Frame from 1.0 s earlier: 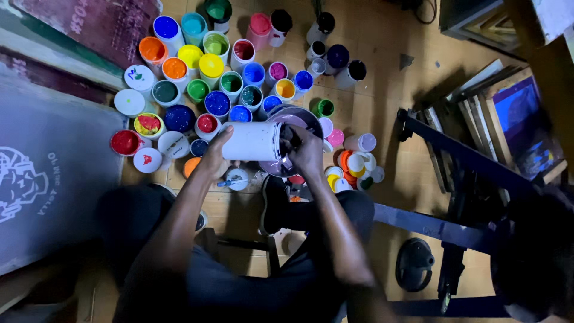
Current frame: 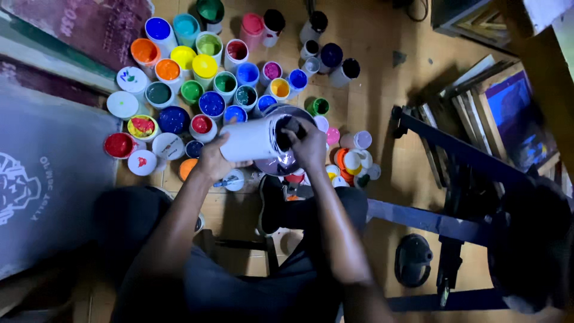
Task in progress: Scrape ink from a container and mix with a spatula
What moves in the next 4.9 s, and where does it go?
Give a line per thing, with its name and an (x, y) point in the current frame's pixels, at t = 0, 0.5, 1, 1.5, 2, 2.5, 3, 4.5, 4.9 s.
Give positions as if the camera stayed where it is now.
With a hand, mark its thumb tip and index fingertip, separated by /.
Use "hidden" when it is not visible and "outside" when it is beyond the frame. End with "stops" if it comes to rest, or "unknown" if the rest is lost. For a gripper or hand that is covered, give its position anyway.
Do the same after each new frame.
white ink container with black smears: (256, 140) (245, 139) (247, 141) (247, 143) (249, 143) (249, 148) (246, 132) (250, 144) (249, 145)
black ink-covered spatula: (289, 131) (286, 137) (281, 137) (282, 137) (281, 136) (278, 137) (286, 127) (284, 139) (282, 138)
left hand: (230, 123)/(238, 127) (225, 125)/(230, 118) (225, 124)/(234, 131) (228, 126)/(239, 138) (227, 128)/(240, 142) (231, 129)/(245, 148) (219, 122)/(233, 120) (237, 130)/(241, 140) (234, 128)/(241, 143)
right hand: (287, 131)/(289, 120) (280, 151)/(282, 141) (276, 146)/(281, 137) (280, 142)/(279, 130) (280, 139)/(275, 122) (278, 140)/(274, 126) (282, 134)/(285, 123) (279, 138)/(277, 123) (277, 142)/(279, 126)

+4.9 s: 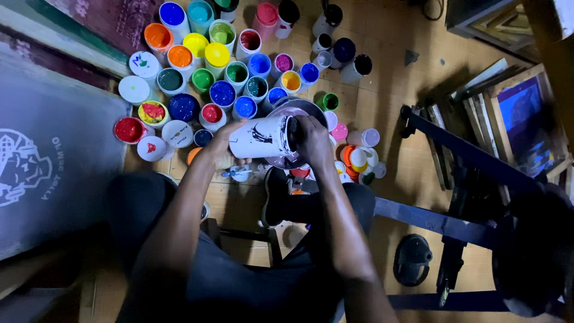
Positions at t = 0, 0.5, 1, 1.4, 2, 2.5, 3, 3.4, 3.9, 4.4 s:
black ink-covered spatula: (295, 132) (306, 126) (303, 128) (300, 131) (301, 131) (313, 121) (317, 122) (304, 131) (301, 134) (313, 122)
left hand: (248, 119)/(253, 135) (244, 122)/(251, 113) (241, 112)/(251, 111) (245, 114)/(247, 109) (250, 114)/(251, 114) (237, 112)/(243, 117) (236, 112)/(249, 116) (242, 118)/(251, 120) (248, 119)/(253, 125) (239, 115)/(247, 120)
right hand: (290, 135)/(293, 120) (302, 133)/(302, 119) (294, 140)/(297, 124) (290, 138)/(296, 130) (296, 137)/(297, 115) (312, 127)/(311, 117) (311, 127)/(315, 112) (296, 143)/(301, 126) (296, 138)/(297, 122) (307, 128)/(310, 116)

